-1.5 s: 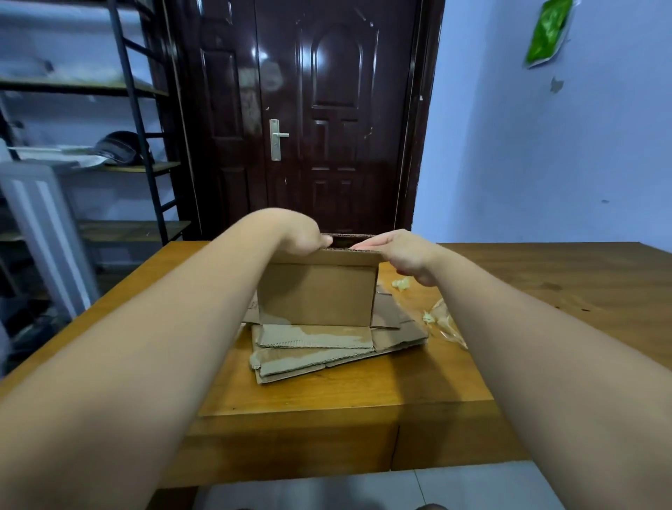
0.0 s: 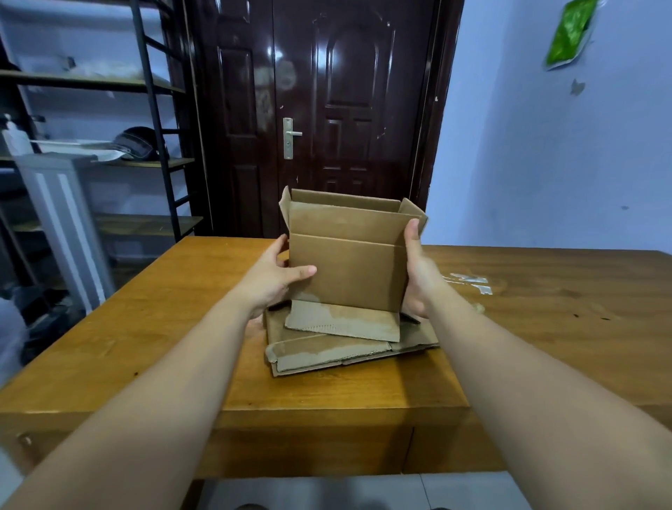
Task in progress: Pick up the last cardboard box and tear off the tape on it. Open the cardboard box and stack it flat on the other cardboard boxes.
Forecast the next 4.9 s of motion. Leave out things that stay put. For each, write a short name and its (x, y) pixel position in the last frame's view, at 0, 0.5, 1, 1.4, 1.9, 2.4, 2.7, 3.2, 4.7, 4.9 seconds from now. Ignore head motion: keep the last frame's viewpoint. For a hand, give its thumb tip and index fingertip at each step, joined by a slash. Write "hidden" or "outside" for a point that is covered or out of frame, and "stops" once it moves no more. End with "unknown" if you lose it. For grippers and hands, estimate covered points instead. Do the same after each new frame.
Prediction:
brown cardboard box: (349, 265) (356, 249) (343, 256) (340, 297) (335, 304) (326, 297) (323, 290) (323, 291) (327, 293) (330, 292)
stack of flattened cardboard boxes: (346, 348) (346, 348) (346, 348) (346, 348) (346, 348) (346, 348) (346, 348) (346, 348) (328, 333) (331, 336)
left hand: (319, 271)/(294, 235) (335, 246)/(271, 194) (289, 254)/(279, 254) (282, 305)/(263, 275) (372, 316)/(347, 297) (354, 308)/(330, 295) (346, 302)/(322, 292) (311, 295)/(307, 287) (288, 302)/(264, 310) (291, 303)/(275, 309)
right hand: (408, 211)/(384, 243) (398, 223)/(390, 235) (409, 251)/(411, 239) (400, 288)/(405, 279) (405, 304)/(404, 305) (379, 302)/(391, 292) (366, 295)/(362, 290) (351, 294)/(366, 304) (367, 302)/(380, 305) (377, 302)/(384, 304)

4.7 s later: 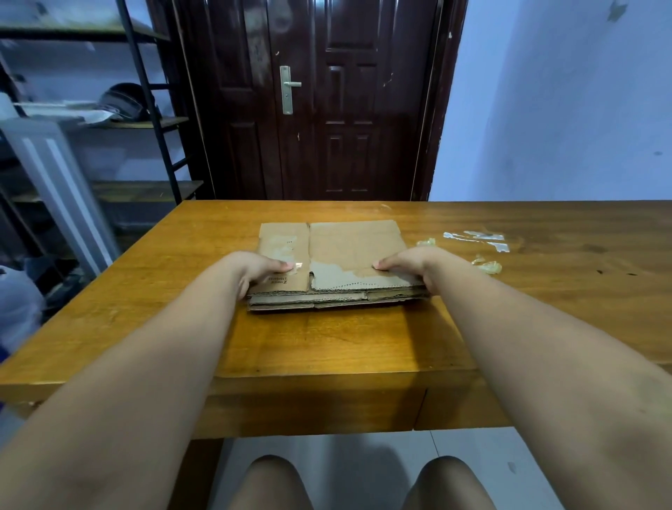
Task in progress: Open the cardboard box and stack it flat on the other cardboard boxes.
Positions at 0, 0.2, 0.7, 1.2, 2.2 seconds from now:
brown cardboard box: (334, 256) (337, 254) (344, 267) (351, 280) hidden
stack of flattened cardboard boxes: (336, 300) (339, 303) (346, 280) (354, 250) (342, 264)

